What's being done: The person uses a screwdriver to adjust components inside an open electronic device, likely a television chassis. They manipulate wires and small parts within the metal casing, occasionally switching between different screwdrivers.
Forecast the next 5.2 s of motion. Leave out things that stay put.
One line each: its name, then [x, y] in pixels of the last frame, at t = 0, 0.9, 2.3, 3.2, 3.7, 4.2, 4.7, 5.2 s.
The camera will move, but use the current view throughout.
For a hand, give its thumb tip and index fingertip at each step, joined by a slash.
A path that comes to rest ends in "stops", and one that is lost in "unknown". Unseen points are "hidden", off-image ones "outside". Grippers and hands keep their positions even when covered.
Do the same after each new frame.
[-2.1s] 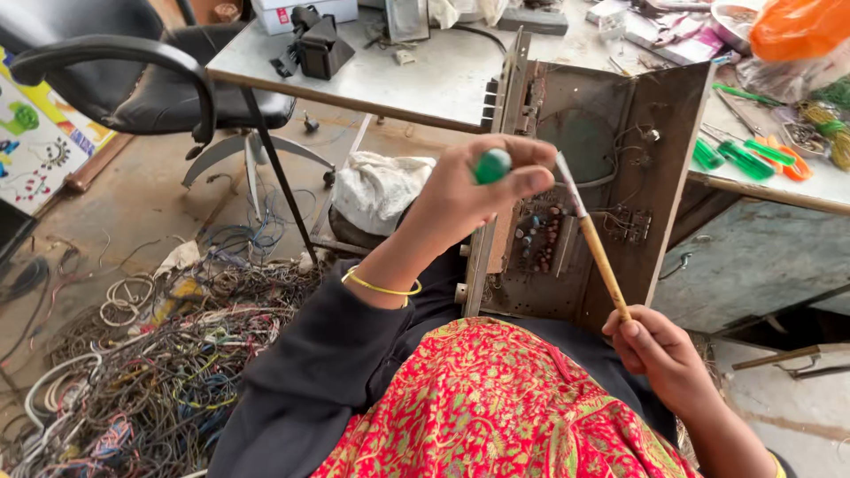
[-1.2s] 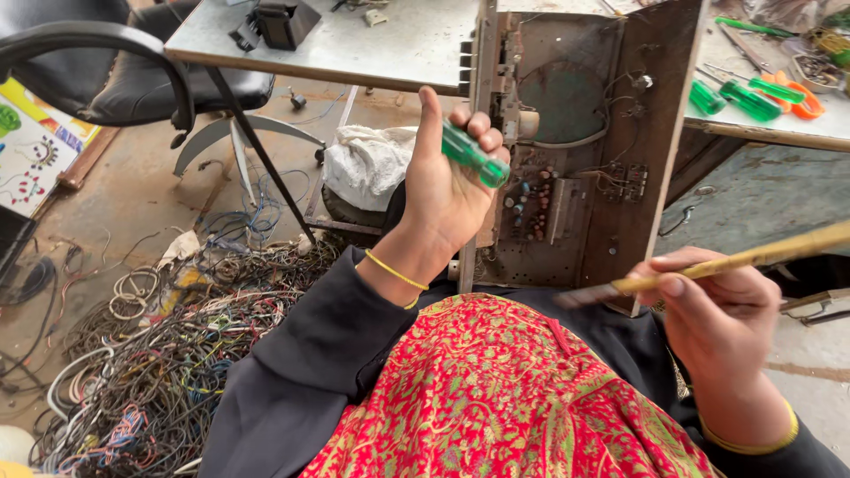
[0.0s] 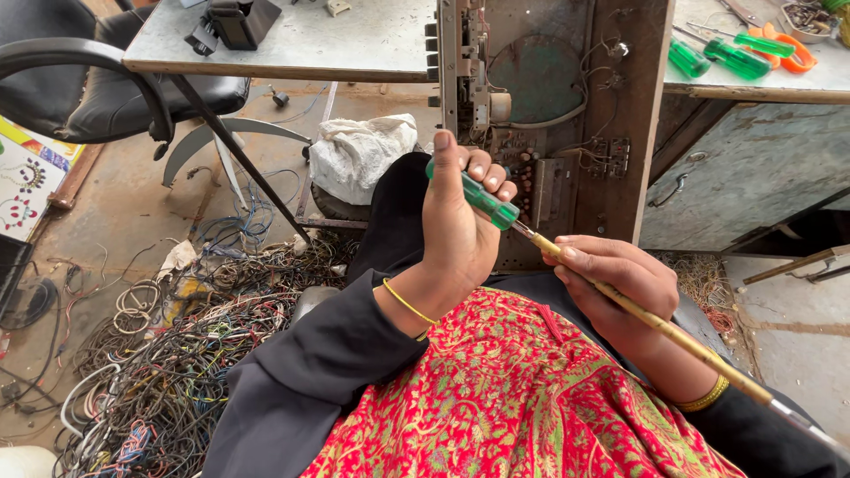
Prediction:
large green screwdriver handle: [481, 199] [329, 162] [791, 224] [678, 312] [634, 295] [678, 273] [678, 257] [721, 319]
long yellow screwdriver shaft: [677, 337] [472, 150] [584, 186] [600, 218] [570, 200] [568, 193] [570, 200] [572, 206]
left hand: [434, 138]/[458, 170] [256, 145]/[295, 146] [829, 256]/outside [663, 318]/[711, 293] [629, 306]/[681, 270] [657, 277]/[734, 264] [677, 281]/[718, 252] [708, 306]/[782, 284]
right hand: [559, 267]/[567, 252] [617, 271]/[602, 244] [558, 237]/[558, 213] [562, 217]/[563, 192] [585, 272]/[599, 240] [615, 239]/[625, 225] [611, 250]/[623, 216] [662, 302]/[678, 271]

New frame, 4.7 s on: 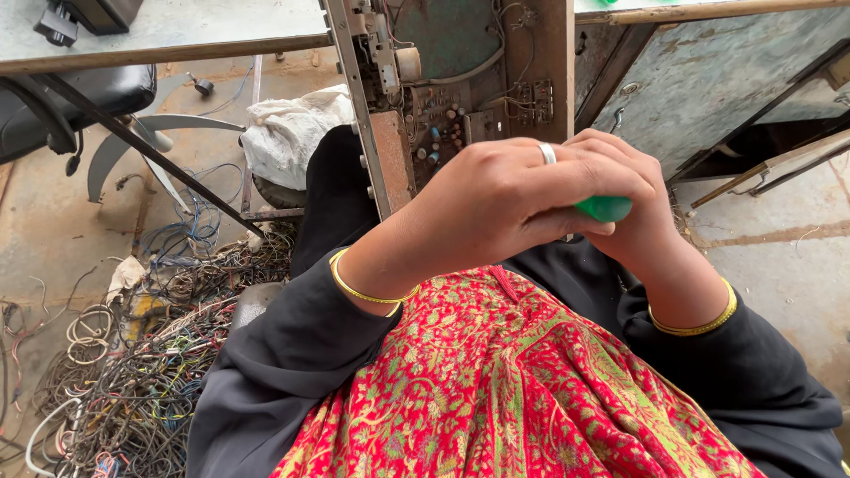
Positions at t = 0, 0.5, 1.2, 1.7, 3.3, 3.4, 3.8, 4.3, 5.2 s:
large green screwdriver handle: [604, 207] [656, 263] [651, 310] [650, 299] hidden hidden outside outside outside
long yellow screwdriver shaft: [481, 159] [481, 167] [538, 205] [544, 193] hidden hidden outside outside outside
rusty open metal chassis: [454, 82] [454, 82] [454, 82] [454, 82] [454, 82] [454, 82] [438, 56] [430, 54] [426, 77]
left hand: [602, 232]/[636, 196] [637, 254]/[702, 222] [540, 212]/[558, 204] [529, 203]/[545, 202] [431, 94]/[425, 60] [408, 76]/[400, 43] [350, 77]/[340, 50] [355, 85]/[317, 40] [354, 97]/[296, 48]
right hand: [549, 208]/[555, 170] [606, 254]/[617, 220] [620, 310]/[614, 270] [613, 297]/[609, 260] unknown

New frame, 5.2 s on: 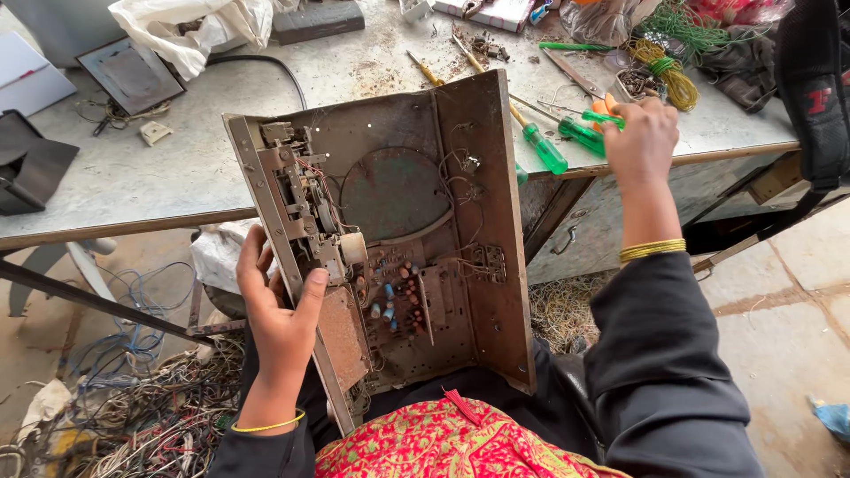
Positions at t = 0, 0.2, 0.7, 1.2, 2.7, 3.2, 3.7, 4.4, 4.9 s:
small green screwdriver: [595, 117] [590, 117] [590, 127] [588, 108] [456, 395] [448, 358] [435, 350] [456, 341] [453, 351]
green screwdriver with steel shaft: [576, 133] [576, 133] [592, 142] [561, 134] hidden hidden hidden hidden hidden
rusty open metal chassis: [392, 246] [391, 248] [395, 252] [385, 240] [451, 266] stops
left hand: [317, 273]/[257, 231] [321, 274]/[261, 228] [320, 275]/[262, 232] [316, 273]/[259, 230] [388, 398]/[384, 388] [355, 340]/[347, 306] [364, 331]/[357, 306] [350, 343]/[347, 337] [373, 361]/[371, 340]
right hand: [602, 122]/[613, 107] [582, 138]/[597, 122] [586, 152]/[595, 139] [593, 117]/[602, 104] [495, 413]/[477, 395] [464, 380]/[458, 344] [444, 373]/[435, 343] [471, 370]/[454, 330] [476, 381]/[453, 341]

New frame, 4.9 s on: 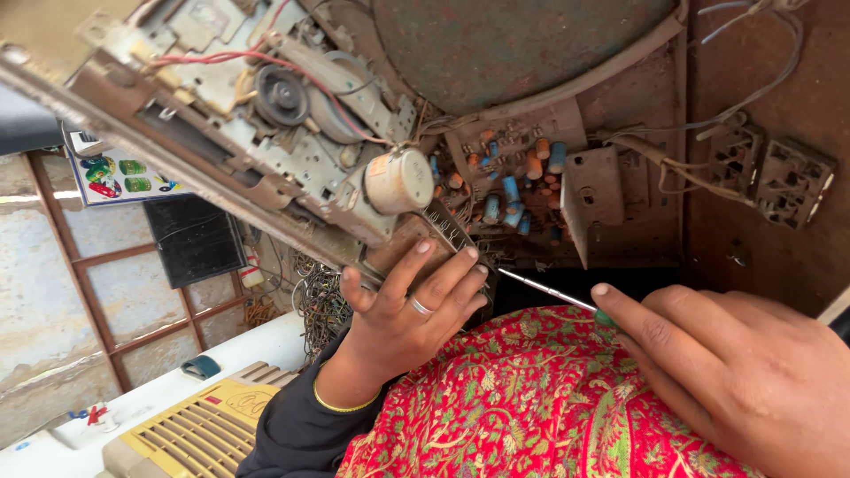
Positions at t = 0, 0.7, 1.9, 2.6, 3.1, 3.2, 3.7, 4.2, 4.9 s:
small green screwdriver: [598, 312] [521, 367] [419, 361] [373, 338] [427, 330] [422, 332] [427, 324] [424, 322] [419, 323]
left hand: [479, 292]/[475, 267] [494, 399]/[491, 339] [414, 354]/[431, 361] [410, 338]/[413, 314] [444, 333]/[445, 316] [442, 334]/[442, 317] [450, 328]/[449, 312] [446, 327]/[445, 312] [442, 328]/[440, 312]
right hand: [639, 361]/[604, 292] [556, 388]/[528, 343] [517, 222]/[521, 206] [518, 232]/[515, 216] [513, 224]/[513, 220] [511, 231]/[511, 218] [521, 234]/[516, 215] [515, 231]/[512, 215] [508, 230]/[502, 207]

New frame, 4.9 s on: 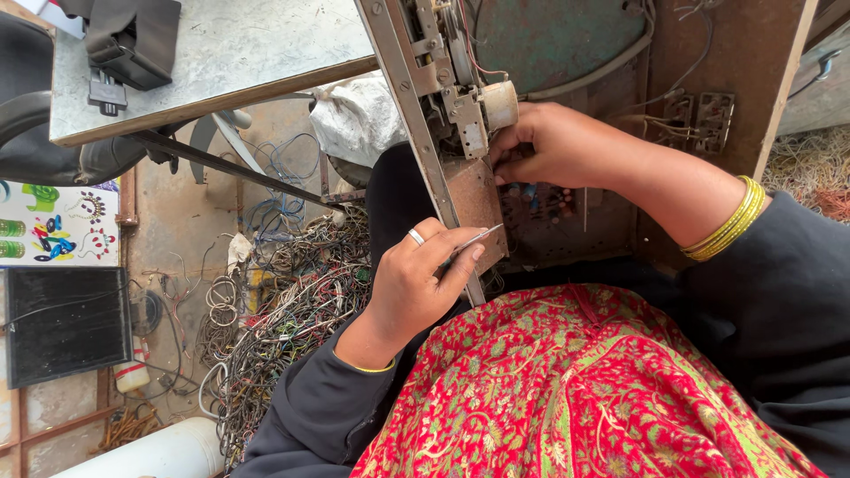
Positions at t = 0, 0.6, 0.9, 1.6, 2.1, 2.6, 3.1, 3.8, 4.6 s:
right hand: [501, 180]/[491, 164] [499, 181]/[492, 166] [498, 176]/[489, 162] [501, 172]/[501, 159] [489, 198]/[484, 181] [493, 202]/[479, 176] [491, 201]/[483, 183] [491, 202]/[483, 183] [495, 206]/[486, 191]

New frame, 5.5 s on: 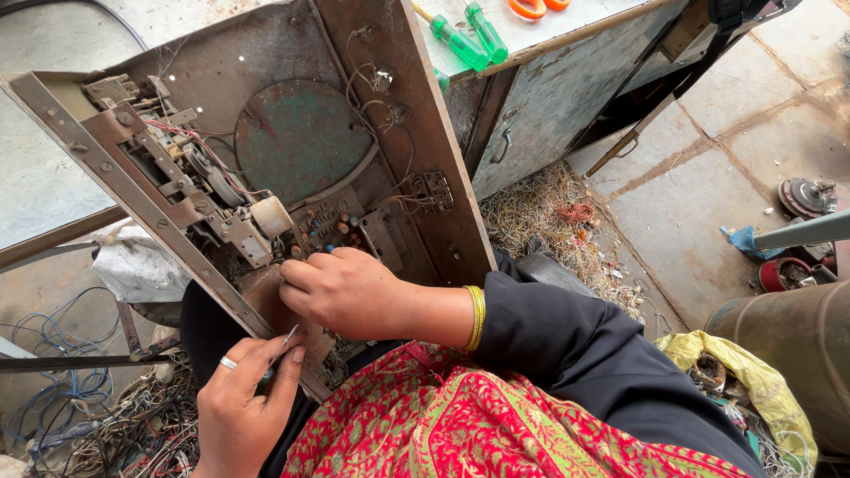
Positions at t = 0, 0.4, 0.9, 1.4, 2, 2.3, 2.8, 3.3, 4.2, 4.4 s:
right hand: [311, 308]/[310, 300] [307, 308]/[308, 299] [308, 307]/[305, 298] [305, 308]/[305, 301] [306, 313]/[301, 294] [310, 309]/[292, 291] [305, 313]/[297, 295] [334, 271]/[330, 257] [441, 24]/[443, 22] [413, 3]/outside

